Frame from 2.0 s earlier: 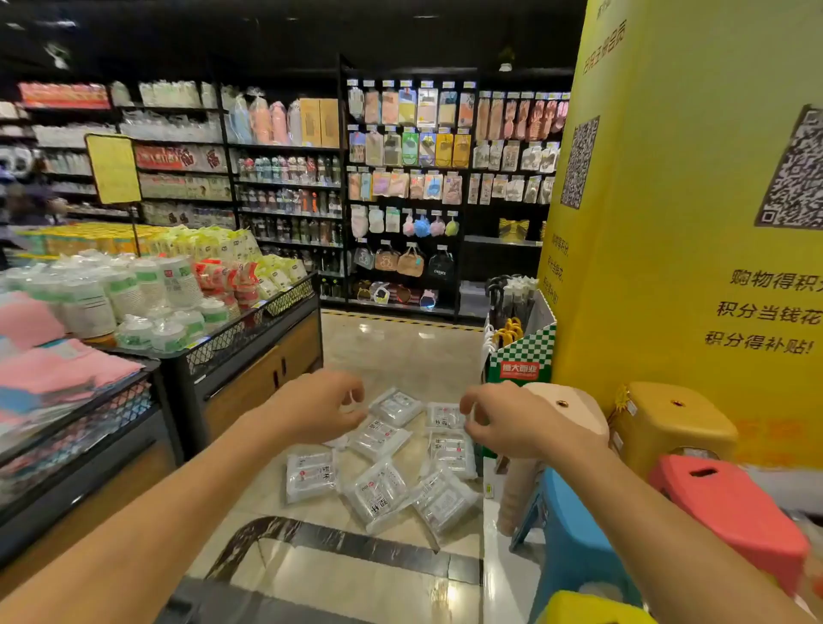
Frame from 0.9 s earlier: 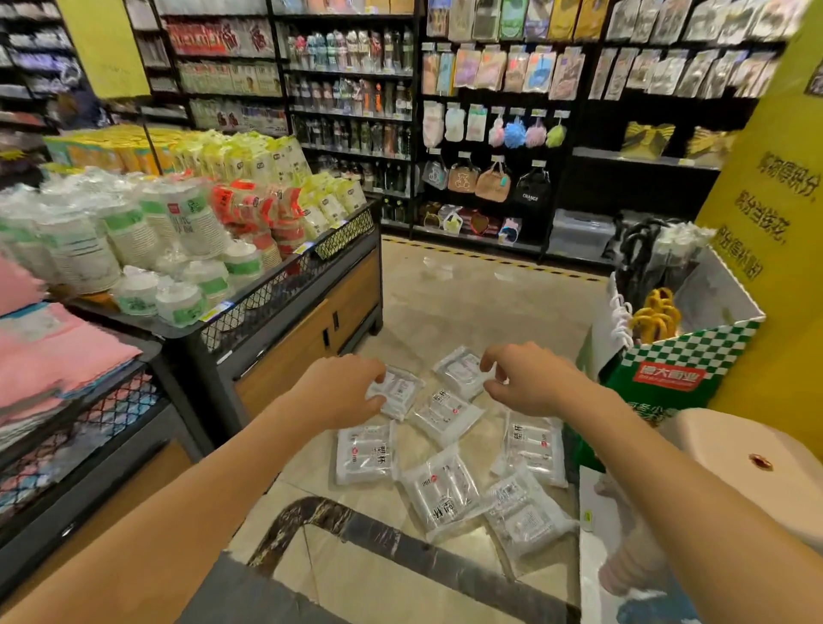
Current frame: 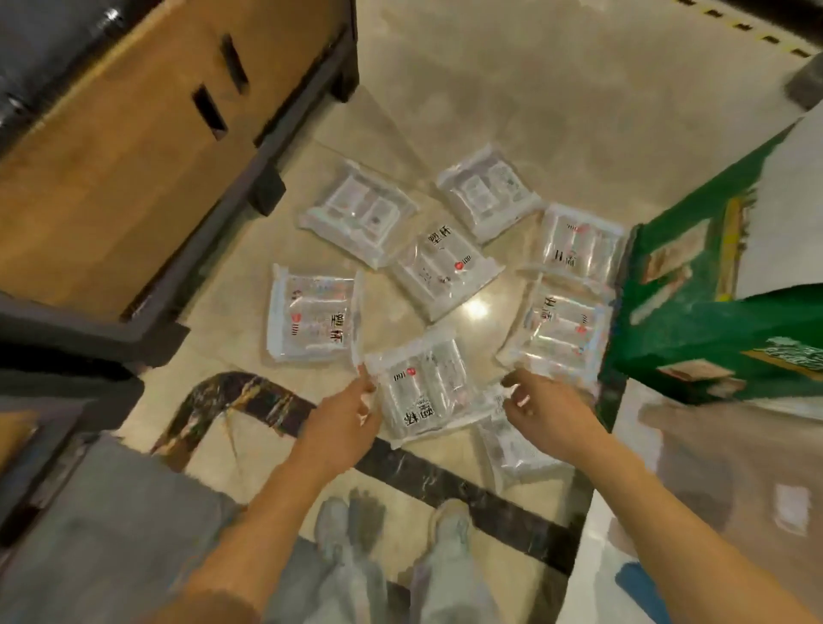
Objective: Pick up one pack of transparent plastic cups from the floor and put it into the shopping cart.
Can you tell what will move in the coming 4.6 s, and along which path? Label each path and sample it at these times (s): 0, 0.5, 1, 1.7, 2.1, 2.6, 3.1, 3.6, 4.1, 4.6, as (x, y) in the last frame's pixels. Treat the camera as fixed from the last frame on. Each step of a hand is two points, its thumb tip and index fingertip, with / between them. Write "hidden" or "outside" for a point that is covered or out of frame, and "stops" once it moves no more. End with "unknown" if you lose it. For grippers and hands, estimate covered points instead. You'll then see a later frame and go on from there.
pack of transparent plastic cups: (424, 386) (424, 386) (422, 383) (145, 214) hidden hidden hidden hidden hidden outside
left hand: (375, 412)/(376, 387) (394, 389)/(379, 367) (396, 378)/(382, 355) outside unknown
right hand: (505, 400)/(502, 382) (446, 375)/(448, 347) (439, 368)/(443, 342) (275, 132)/outside unknown

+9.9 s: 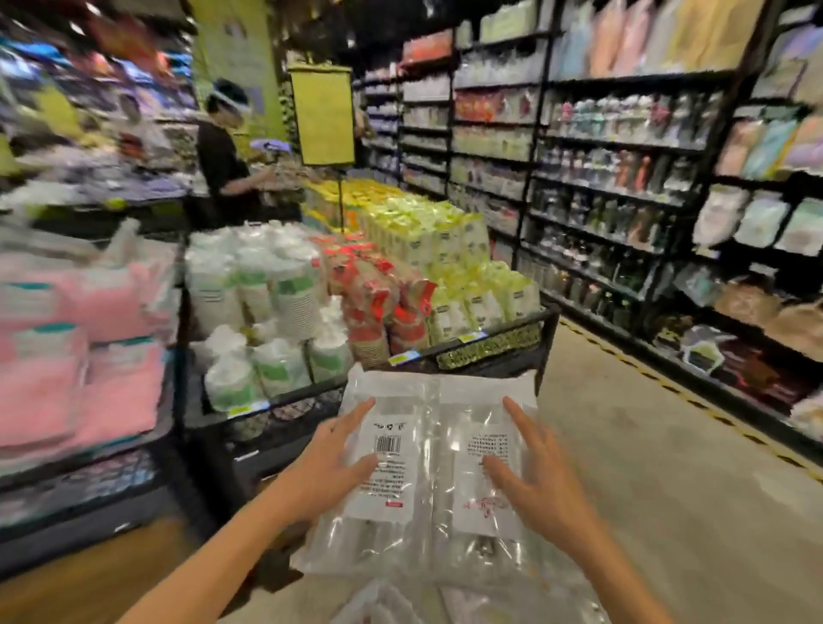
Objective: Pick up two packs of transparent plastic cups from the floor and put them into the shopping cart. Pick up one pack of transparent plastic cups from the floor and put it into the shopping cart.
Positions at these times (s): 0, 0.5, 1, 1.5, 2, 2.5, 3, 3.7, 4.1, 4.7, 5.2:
pack of transparent plastic cups: (435, 473) (11, 595) outside outside outside outside outside outside stops
left hand: (387, 453)/(378, 394) outside unknown
right hand: (488, 458)/(512, 398) (101, 504)/(120, 421) outside outside outside outside outside outside outside outside outside/(279, 623)

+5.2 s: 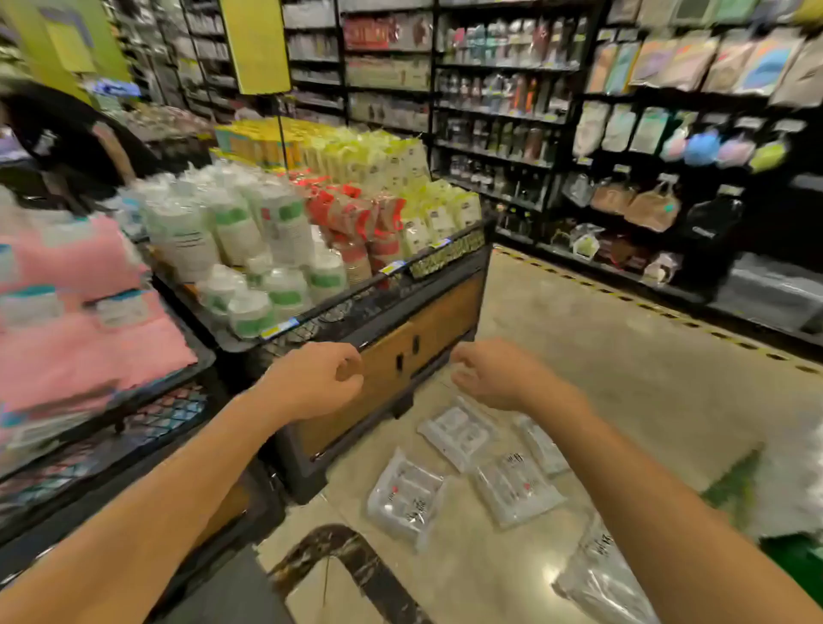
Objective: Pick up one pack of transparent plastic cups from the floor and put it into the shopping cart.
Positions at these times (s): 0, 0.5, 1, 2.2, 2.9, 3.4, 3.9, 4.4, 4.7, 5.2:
pack of transparent plastic cups: (406, 497) (406, 497) (406, 497) (407, 490) (327, 450) (32, 494) outside outside outside outside
left hand: (369, 375)/(369, 361) (453, 362)/(450, 352) (390, 336)/(386, 327) (396, 505)/(376, 500) (299, 484)/(265, 485) outside unknown
right hand: (456, 374)/(460, 368) (530, 363)/(528, 352) (442, 331)/(439, 324) (414, 470)/(405, 459) (333, 427)/(315, 410) (23, 432)/outside outside outside outside outside

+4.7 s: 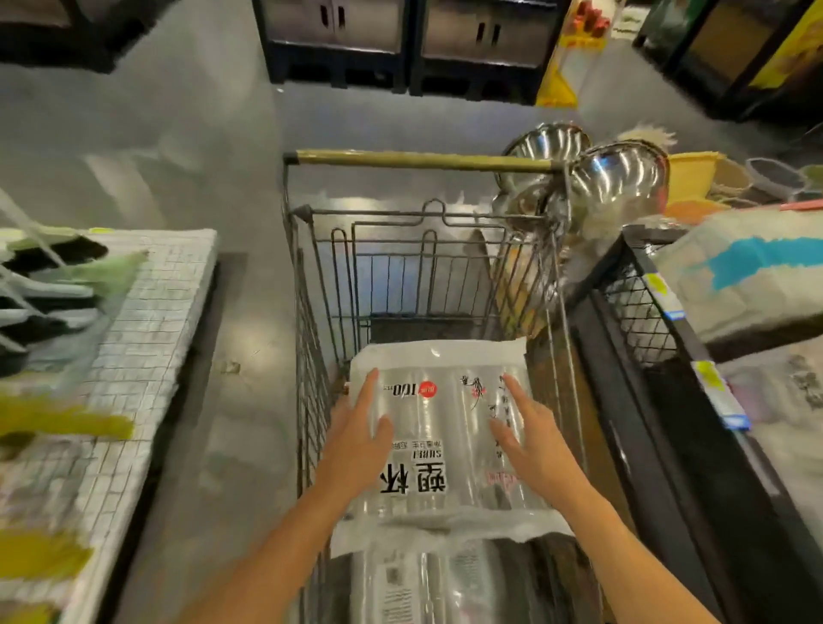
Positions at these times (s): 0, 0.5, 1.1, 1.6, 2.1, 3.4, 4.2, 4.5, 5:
pack of transparent plastic cups: (440, 444) (419, 434) stops
left hand: (389, 413)/(376, 364) (381, 419)/(370, 386) (408, 379)/(396, 363) (582, 338)/(570, 311) unknown
right hand: (491, 417)/(505, 372) (451, 420)/(459, 391) (467, 392)/(471, 378) (715, 376)/(706, 369) unknown

